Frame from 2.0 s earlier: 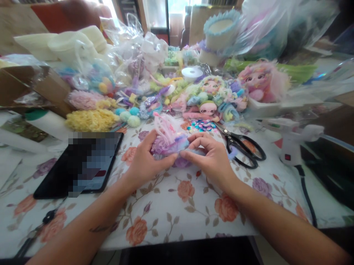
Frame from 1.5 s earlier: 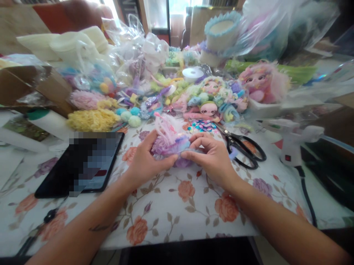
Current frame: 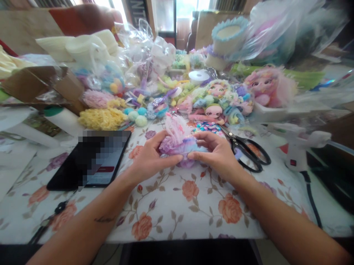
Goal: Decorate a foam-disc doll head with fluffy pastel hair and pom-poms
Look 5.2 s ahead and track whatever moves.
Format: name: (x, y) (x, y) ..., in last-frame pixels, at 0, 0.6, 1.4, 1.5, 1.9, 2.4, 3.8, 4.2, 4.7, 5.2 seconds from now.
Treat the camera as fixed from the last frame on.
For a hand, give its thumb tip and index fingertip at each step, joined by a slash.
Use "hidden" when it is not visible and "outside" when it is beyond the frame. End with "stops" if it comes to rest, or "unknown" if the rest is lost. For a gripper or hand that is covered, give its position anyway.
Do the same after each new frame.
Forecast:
black-handled scissors: (239, 145) (239, 145) (239, 145) (239, 145) (239, 145) (239, 145) (238, 145) (231, 158) (221, 177) (216, 172)
left hand: (184, 155)/(180, 141) (185, 154)/(182, 137) (186, 156)/(180, 141) (186, 157)/(178, 143) (185, 155)/(177, 139) (184, 162)/(183, 145) (176, 148)/(170, 129) (176, 151)/(171, 129) (177, 153)/(176, 136) (177, 154)/(177, 136)
right hand: (186, 156)/(193, 140) (185, 154)/(192, 140) (184, 155)/(191, 141) (184, 156)/(191, 141) (189, 148)/(193, 137) (181, 158)/(190, 128) (241, 155)/(248, 153) unknown

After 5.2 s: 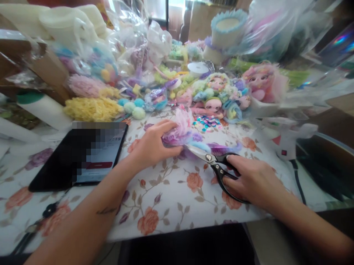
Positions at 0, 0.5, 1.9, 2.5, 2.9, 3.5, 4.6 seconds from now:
black-handled scissors: (218, 163) (219, 162) (222, 152) (221, 152) (221, 152) (220, 153) (218, 152)
right hand: (226, 170)/(233, 175) (225, 166)/(235, 172) (235, 156)/(249, 154) (233, 152)/(247, 154) (234, 154)/(246, 154) (233, 152)/(245, 155) (230, 151)/(243, 154)

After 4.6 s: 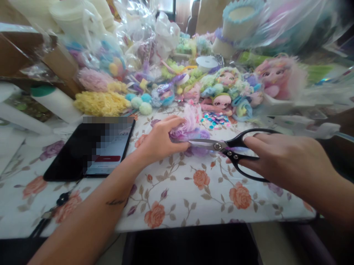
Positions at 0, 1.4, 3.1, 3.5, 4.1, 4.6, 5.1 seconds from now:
black-handled scissors: (228, 149) (225, 149) (199, 164) stops
left hand: (188, 143)/(188, 125) (186, 143)/(187, 124) (192, 135)/(181, 118) (196, 145)/(186, 127) (201, 148)/(186, 127) (200, 145)/(191, 129) (198, 144)/(190, 130)
right hand: (242, 149)/(254, 153) (235, 152)/(248, 154) (216, 134)/(222, 132) (201, 149)/(205, 119) (204, 144)/(203, 124) (204, 144)/(204, 126) (202, 144)/(201, 127)

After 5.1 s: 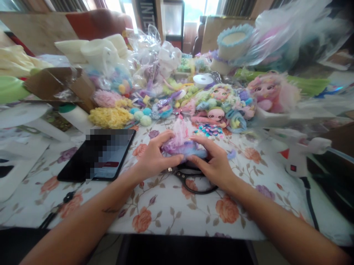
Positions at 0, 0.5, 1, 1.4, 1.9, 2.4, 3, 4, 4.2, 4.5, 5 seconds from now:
doll head with fluffy pink, purple and blue hair: (183, 144) (183, 143) (187, 149) (188, 149) (192, 142) (195, 138) (189, 140) (188, 141) (190, 141) (188, 141) (188, 142)
left hand: (184, 155)/(179, 141) (184, 155)/(178, 140) (187, 162)/(186, 148) (189, 163)/(185, 147) (173, 139)/(171, 136) (183, 146)/(175, 127) (180, 145)/(175, 123) (173, 142)/(173, 123) (177, 142)/(175, 125) (180, 146)/(175, 125) (177, 148)/(178, 124)
right hand: (188, 155)/(188, 140) (184, 159)/(190, 132) (194, 157)/(190, 146) (193, 157)/(190, 147) (196, 149)/(200, 136) (194, 146)/(203, 133) (188, 147)/(194, 138) (188, 149)/(195, 140) (189, 147)/(197, 137) (189, 147)/(194, 140) (188, 148)/(192, 142)

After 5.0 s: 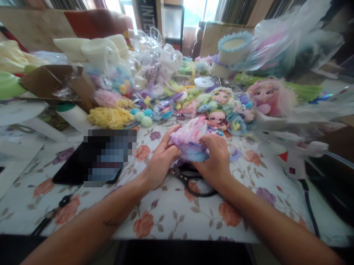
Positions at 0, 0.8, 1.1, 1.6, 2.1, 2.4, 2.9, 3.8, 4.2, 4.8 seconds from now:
doll head with fluffy pink, purple and blue hair: (191, 144) (192, 143) (191, 143) (197, 137) (189, 137) (190, 136) (179, 137) (165, 134) (158, 128) (157, 125)
black-handled scissors: (186, 175) (186, 175) (186, 175) (186, 175) (186, 175) (186, 175) (186, 175) (186, 175) (185, 174) (202, 171)
left hand: (181, 150)/(181, 126) (178, 146)/(180, 126) (182, 148)/(180, 126) (170, 130)/(169, 134) (184, 148)/(194, 140) (180, 144)/(175, 116) (168, 133)/(177, 133) (162, 130)/(166, 127) (159, 128)/(155, 127) (154, 146)/(162, 136)
right hand: (191, 150)/(196, 144) (193, 149)/(199, 141) (192, 149)/(198, 142) (195, 143)/(203, 132) (191, 147)/(194, 129) (197, 146)/(195, 127) (195, 140)/(174, 128) (187, 129)/(196, 133) (197, 181)/(197, 175) (211, 178)/(206, 192)

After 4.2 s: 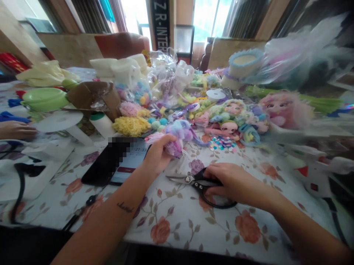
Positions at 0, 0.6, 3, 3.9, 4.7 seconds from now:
black-handled scissors: (200, 183) (220, 180) stops
left hand: (177, 137)/(174, 136) (172, 153)/(181, 144) unknown
right hand: (212, 190)/(212, 184) (232, 187)/(224, 201) (225, 185)/(233, 203) (211, 191)/(224, 199) (212, 188)/(228, 195)

